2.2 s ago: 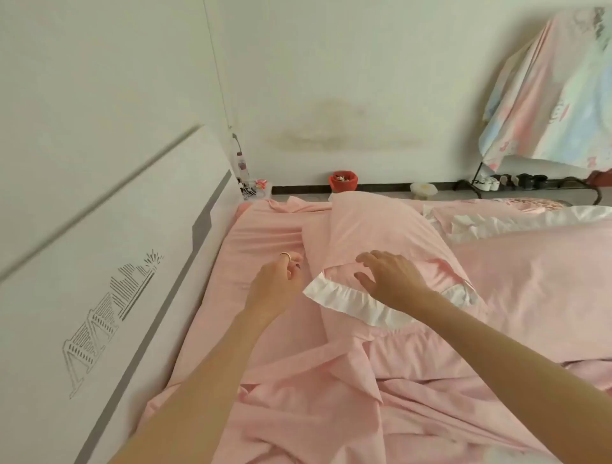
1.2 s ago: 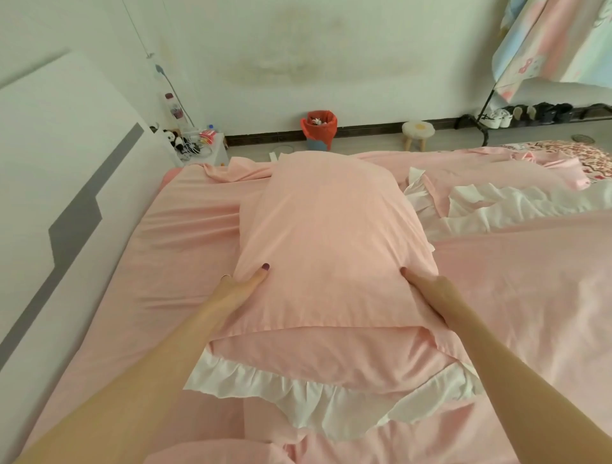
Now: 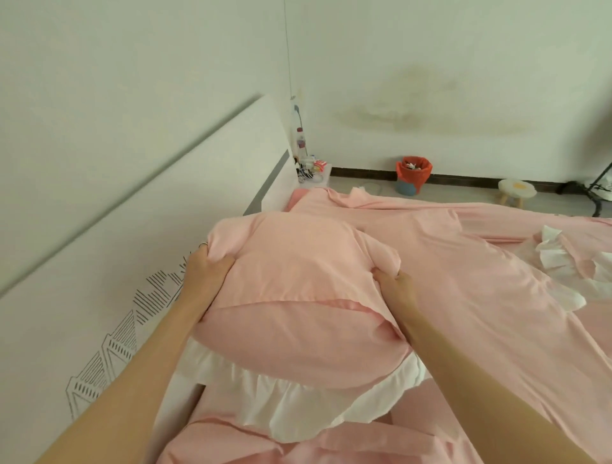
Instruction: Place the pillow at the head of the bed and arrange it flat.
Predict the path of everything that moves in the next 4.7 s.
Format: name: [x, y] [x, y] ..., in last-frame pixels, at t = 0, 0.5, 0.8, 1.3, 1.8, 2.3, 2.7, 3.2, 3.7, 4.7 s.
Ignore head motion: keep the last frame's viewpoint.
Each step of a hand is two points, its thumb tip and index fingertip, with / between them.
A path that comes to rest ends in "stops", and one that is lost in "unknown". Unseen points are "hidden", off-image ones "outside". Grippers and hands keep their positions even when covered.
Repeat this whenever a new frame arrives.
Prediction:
pink pillow with white ruffle: [301, 292] [285, 277] [285, 305] [288, 322] [283, 316] [285, 322] [284, 314] [287, 325] stops
pink bed sheet: [306, 450] [306, 450] [306, 450] [306, 450] [306, 450] [306, 450] [306, 450] [306, 450] outside outside
left hand: [235, 252]/[223, 255] [218, 243]/[209, 248] [220, 324]/[212, 312] [226, 369]/[205, 372] [211, 390]/[203, 398] [192, 374]/[190, 358] [232, 396]/[227, 372] outside/[233, 457] outside outside
right hand: [376, 272]/[372, 269] [347, 249]/[346, 250] [319, 315]/[327, 321] [318, 364]/[335, 374] [319, 378]/[333, 392] [314, 370]/[330, 356] [292, 423]/[300, 399] outside/[361, 422] outside outside

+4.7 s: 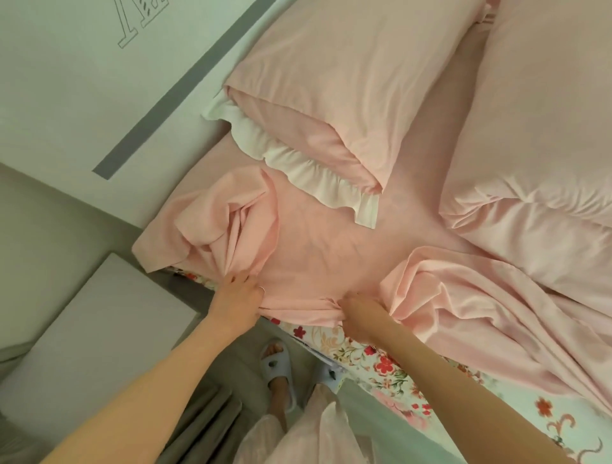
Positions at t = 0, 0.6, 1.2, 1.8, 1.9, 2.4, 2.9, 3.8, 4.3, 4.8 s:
pink bed sheet: [330, 258] [323, 269] [283, 254] [228, 223] [229, 219] [244, 213] [245, 219] [250, 222] [241, 224] [212, 214]
left hand: [244, 319]/[243, 311] [238, 350]/[240, 345] [151, 254]/[173, 283] [128, 299]/[133, 298] [135, 278]/[131, 276] [157, 243]/[161, 250] [153, 255]/[156, 252] [153, 264]/[158, 247] [133, 261]/[143, 257] [124, 265]/[123, 267]
right hand: [348, 312]/[342, 310] [309, 337]/[309, 319] [199, 259]/[227, 223] [178, 270]/[188, 265] [175, 263]/[184, 254] [166, 246]/[169, 236] [174, 268]/[170, 248] [168, 262]/[170, 249] [150, 252]/[145, 234] [132, 244]/[129, 235]

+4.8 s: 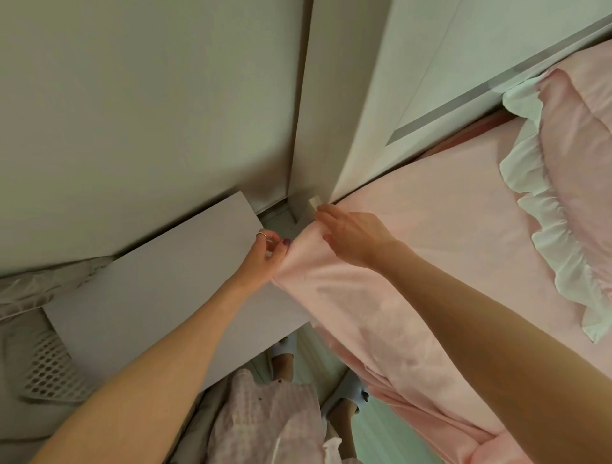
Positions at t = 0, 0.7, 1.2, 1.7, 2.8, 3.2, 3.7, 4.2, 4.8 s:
pink bed sheet: [449, 249] [441, 237] [456, 252] [475, 290] [521, 336] [508, 350] [551, 385] [602, 430] outside
left hand: [287, 242]/[280, 240] [294, 249]/[289, 239] [284, 220]/[276, 230] [310, 239]/[298, 219] [376, 294]/[411, 268] [382, 341]/[390, 315] outside/[470, 416] outside outside
right hand: [322, 229]/[312, 208] [308, 218]/[314, 227] [349, 237]/[344, 210] [367, 317]/[374, 263] [424, 348]/[443, 304] [461, 454]/[475, 416] outside/[557, 450] outside outside

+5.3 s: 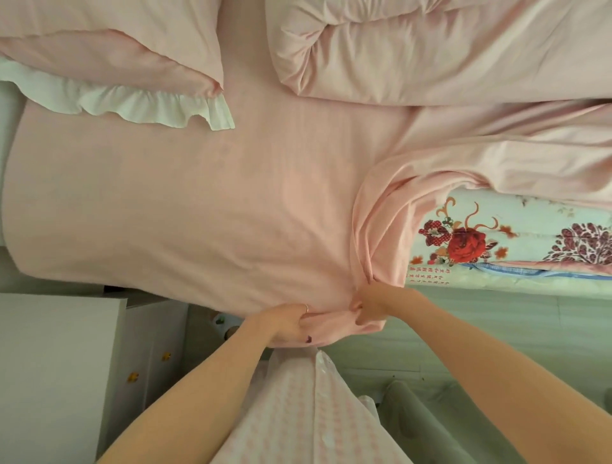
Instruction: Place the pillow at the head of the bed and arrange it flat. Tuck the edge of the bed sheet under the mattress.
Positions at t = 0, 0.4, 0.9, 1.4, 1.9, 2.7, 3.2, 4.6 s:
pink bed sheet: [287, 206] [293, 187] [314, 176] [350, 166] [422, 195] [450, 215] [408, 190] [330, 209]
pink duvet with white ruffle: [440, 48] [440, 48] [440, 48] [440, 48] [440, 48] [440, 48] [440, 48] outside
left hand: [310, 334]/[312, 307] [311, 234]/[319, 228] [406, 210]/[377, 176] [426, 241]/[426, 240] [508, 314]/[487, 302] [470, 278]/[479, 273] [399, 245]/[426, 225] [375, 33]/outside
right hand: [358, 317]/[354, 306] [384, 219]/[382, 213] [437, 202]/[425, 208] [461, 173]/[445, 205] [542, 256]/[517, 262] [547, 339]/[550, 335] [497, 282]/[507, 259] outside

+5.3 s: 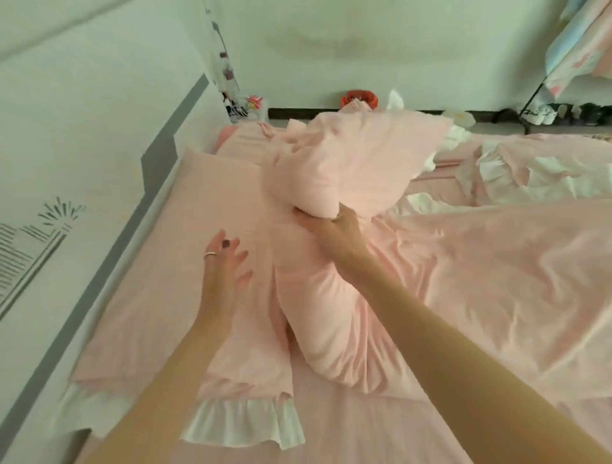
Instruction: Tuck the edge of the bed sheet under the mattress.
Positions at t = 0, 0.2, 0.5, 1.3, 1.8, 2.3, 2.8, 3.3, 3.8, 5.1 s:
pink bed sheet: [363, 430] [363, 430] [363, 430] [363, 430] [363, 430] [363, 430] [363, 430] [363, 430] [363, 430] outside
pink duvet with white ruffle: [449, 258] [378, 269] [355, 274] [344, 284] [339, 319] [365, 337] [360, 345] [396, 334] [359, 251] [359, 251]
left hand: [229, 241]/[227, 227] [70, 246]/[59, 234] [141, 298]/[115, 272] [61, 443]/[72, 435] [77, 359]/[77, 357] outside/[66, 447] outside outside/[153, 455] outside outside
right hand: [295, 213]/[297, 203] [142, 323]/[148, 298] [172, 318]/[172, 302] [162, 282]/[196, 235] [170, 361]/[194, 368] outside/[177, 438] outside/[156, 433] outside outside outside

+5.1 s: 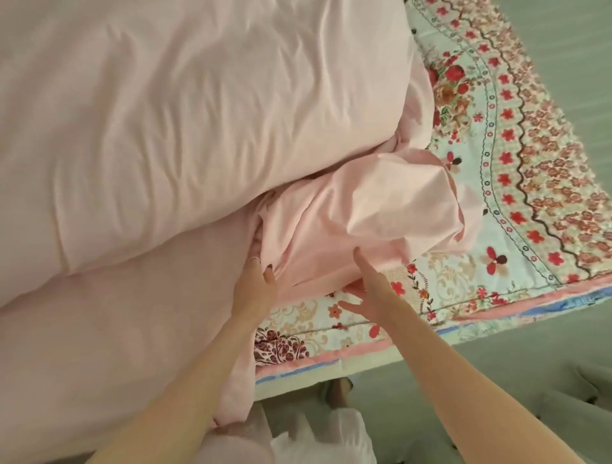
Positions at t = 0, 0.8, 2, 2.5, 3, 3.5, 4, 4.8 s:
pink bed sheet: [191, 306] [213, 297] [243, 284] [235, 293] [231, 303] [229, 303] [234, 308] [259, 295]
left hand: [264, 264]/[263, 271] [319, 314]/[317, 297] [453, 331]/[440, 311] [482, 362]/[471, 349] [518, 357]/[487, 344] [567, 372]/[566, 376] outside outside/[608, 335]
right hand: [349, 250]/[342, 270] [346, 243]/[343, 246] [491, 249]/[478, 233] [506, 253]/[516, 229] [464, 243]/[431, 230] [513, 256]/[487, 260] [560, 300]/[528, 311] outside

